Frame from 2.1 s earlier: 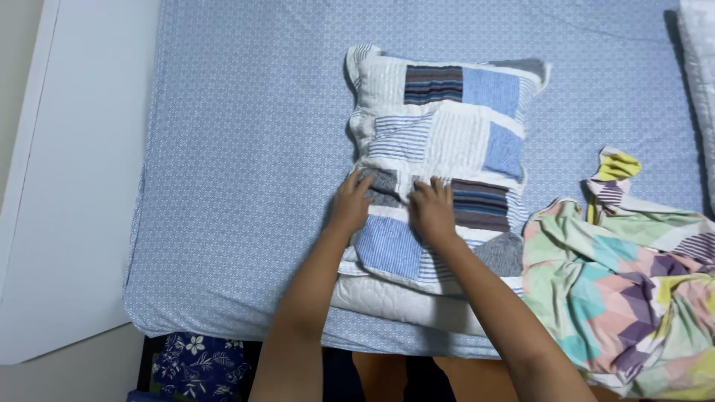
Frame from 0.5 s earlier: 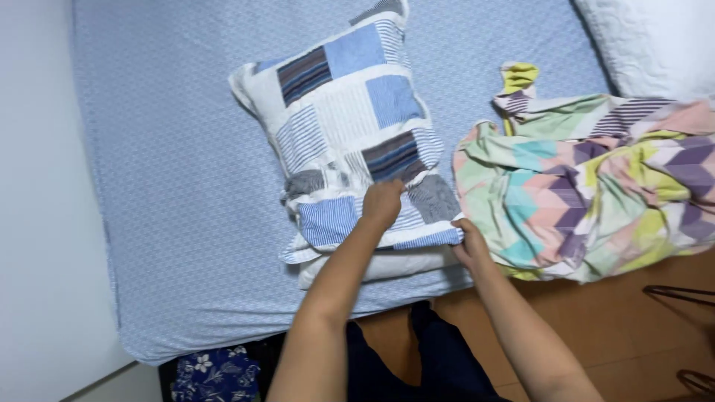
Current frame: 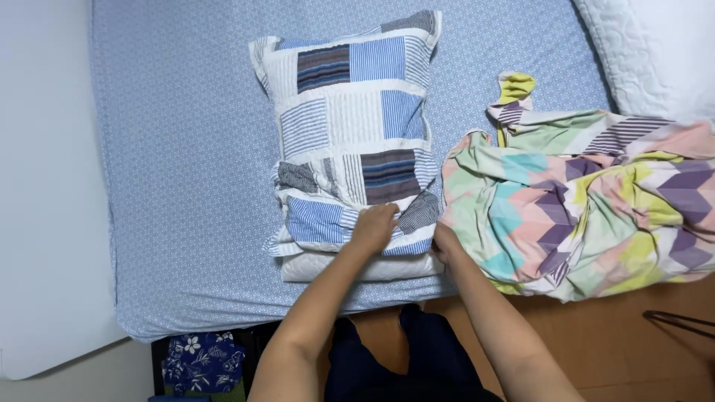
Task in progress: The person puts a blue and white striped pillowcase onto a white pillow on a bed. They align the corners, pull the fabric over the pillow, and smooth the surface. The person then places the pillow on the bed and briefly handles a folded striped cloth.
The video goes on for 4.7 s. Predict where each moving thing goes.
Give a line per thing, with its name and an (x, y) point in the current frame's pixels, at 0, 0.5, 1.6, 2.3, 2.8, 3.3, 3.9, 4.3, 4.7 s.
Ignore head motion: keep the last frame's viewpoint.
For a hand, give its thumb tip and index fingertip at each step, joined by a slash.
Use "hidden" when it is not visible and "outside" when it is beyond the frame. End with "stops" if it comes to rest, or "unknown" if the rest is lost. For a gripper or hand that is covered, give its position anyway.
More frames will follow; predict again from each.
blue and white striped patchwork pillowcase: (352, 140) (338, 144) (207, 179) (207, 183) (218, 180) (185, 204) (194, 194) (186, 189) (210, 190)
white pillow: (385, 268) (340, 268) (268, 279) (256, 296) (277, 289) (255, 292) (268, 294) (259, 306) (266, 314)
left hand: (400, 220)/(395, 214) (394, 226)/(387, 210) (223, 243)/(221, 232) (209, 283)/(204, 273) (238, 244)/(241, 240) (245, 263)/(239, 249) (269, 213)/(272, 208) (268, 221)/(269, 215) (310, 248)/(310, 241)
right hand: (426, 220)/(419, 223) (416, 230)/(413, 228) (226, 302)/(234, 292) (264, 265)/(266, 259) (305, 273)/(331, 263) (271, 224)/(276, 231) (281, 273)/(287, 249) (272, 281)/(277, 271) (294, 261)/(294, 255)

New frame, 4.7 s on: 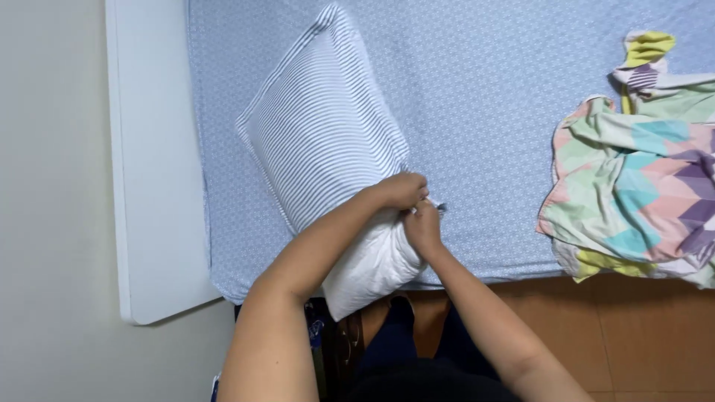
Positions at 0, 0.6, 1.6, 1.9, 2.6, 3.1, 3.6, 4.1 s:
blue and white striped patchwork pillowcase: (326, 128) (318, 150) (290, 122) (304, 101) (285, 89) (286, 116) (304, 127) (310, 137)
white pillow: (374, 259) (388, 266) (313, 184) (315, 166) (333, 150) (338, 192) (335, 244) (342, 239)
left hand: (423, 196)/(419, 190) (367, 263)/(361, 246) (353, 195)/(356, 159) (347, 188)/(351, 152) (349, 170)/(364, 154) (385, 190)/(400, 188) (406, 227)/(412, 222) (353, 261)/(354, 251)
right hand: (406, 207)/(405, 202) (441, 217)/(416, 220) (397, 204)/(395, 203) (393, 186)/(406, 189) (403, 187)/(402, 186) (405, 193)/(404, 198) (394, 230)/(399, 231) (421, 220)/(422, 220)

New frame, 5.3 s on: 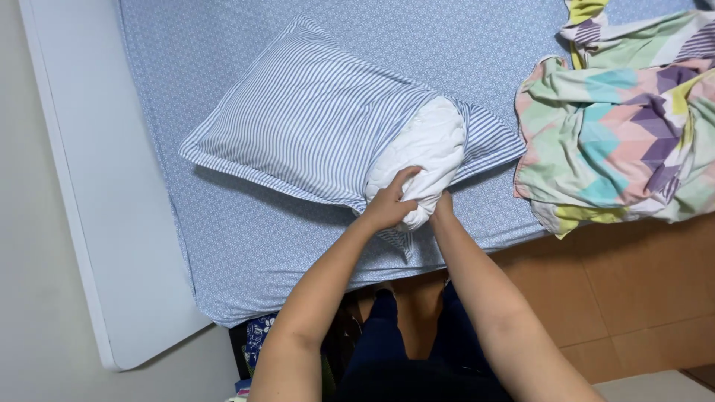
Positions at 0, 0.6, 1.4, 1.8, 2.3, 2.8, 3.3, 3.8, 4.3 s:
blue and white striped patchwork pillowcase: (324, 128) (341, 142) (348, 171) (344, 183) (351, 203) (360, 218) (371, 218) (375, 197) (394, 181)
white pillow: (419, 154) (425, 176) (452, 172) hidden hidden hidden hidden hidden hidden
left hand: (415, 205)/(415, 173) (418, 195)/(414, 193) (420, 245)/(417, 230) (400, 282)/(389, 268) (398, 275)/(389, 265) (414, 315)/(413, 305) (394, 270)/(390, 274) (337, 241)/(339, 246) (378, 217)/(388, 228)
right hand: (433, 176)/(422, 173) (432, 225)/(434, 221) (476, 183)/(478, 176) (442, 191)/(428, 188) (431, 223)/(420, 221) (484, 231)/(467, 219) (468, 196)/(467, 182) (412, 315)/(424, 319) (476, 222)/(468, 217)

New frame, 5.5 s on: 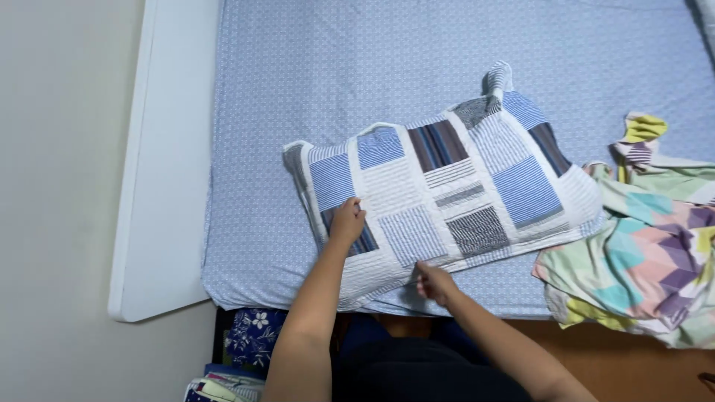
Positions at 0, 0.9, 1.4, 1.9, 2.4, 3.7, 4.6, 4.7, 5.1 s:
blue and white striped patchwork pillowcase: (441, 195) (422, 181) (304, 83) outside outside (205, 8) stops
left hand: (364, 211)/(358, 201) (365, 170)/(358, 172) (235, 126)/(235, 136) (166, 19)/(171, 29) (216, 63)/(191, 52) (361, 189)/(362, 184) (575, 299)/(572, 296) (599, 289)/(597, 285) (648, 230)/(650, 228)
right hand: (420, 260)/(418, 271) (418, 233)/(414, 238) (332, 149)/(338, 146) (284, 31)/(296, 16) (273, 49)/(286, 31) (393, 210)/(397, 190) (601, 337)/(597, 314) (624, 337)/(619, 314) (708, 288)/(694, 271)

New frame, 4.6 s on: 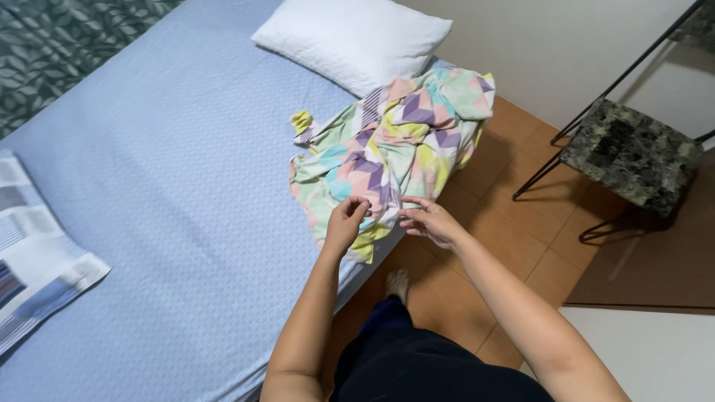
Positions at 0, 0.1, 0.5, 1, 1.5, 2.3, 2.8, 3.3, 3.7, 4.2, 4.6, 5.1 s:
left hand: (366, 204)/(368, 204) (375, 185)/(376, 185) (398, 128)/(399, 126) (440, 70)/(438, 72) (465, 6)/(463, 8) outside outside outside outside outside (255, 2)/(254, 6) (204, 49)/(205, 55)
right hand: (407, 211)/(402, 199) (420, 197)/(413, 187) (447, 126)/(440, 125) (475, 54)/(466, 58) outside outside outside outside outside outside (235, 12)/(238, 14) (167, 48)/(169, 48)

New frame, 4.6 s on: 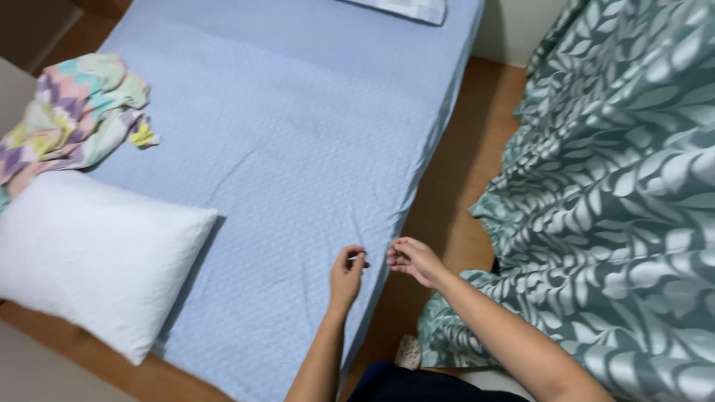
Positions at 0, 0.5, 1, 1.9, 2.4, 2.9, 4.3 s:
blue and white striped patchwork pillowcase: (402, 8) (402, 8) (402, 8) outside outside outside hidden
left hand: (363, 255)/(363, 251) (375, 142)/(374, 142) (392, 25)/(388, 25) (371, 13)/(353, 44) (376, 30)/(356, 55) (343, 68)/(334, 77) outside
right hand: (400, 241)/(395, 242) (425, 124)/(422, 127) (412, 17)/(408, 23) (422, 8)/(419, 11) (423, 11)/(422, 14) (386, 58)/(388, 61) outside

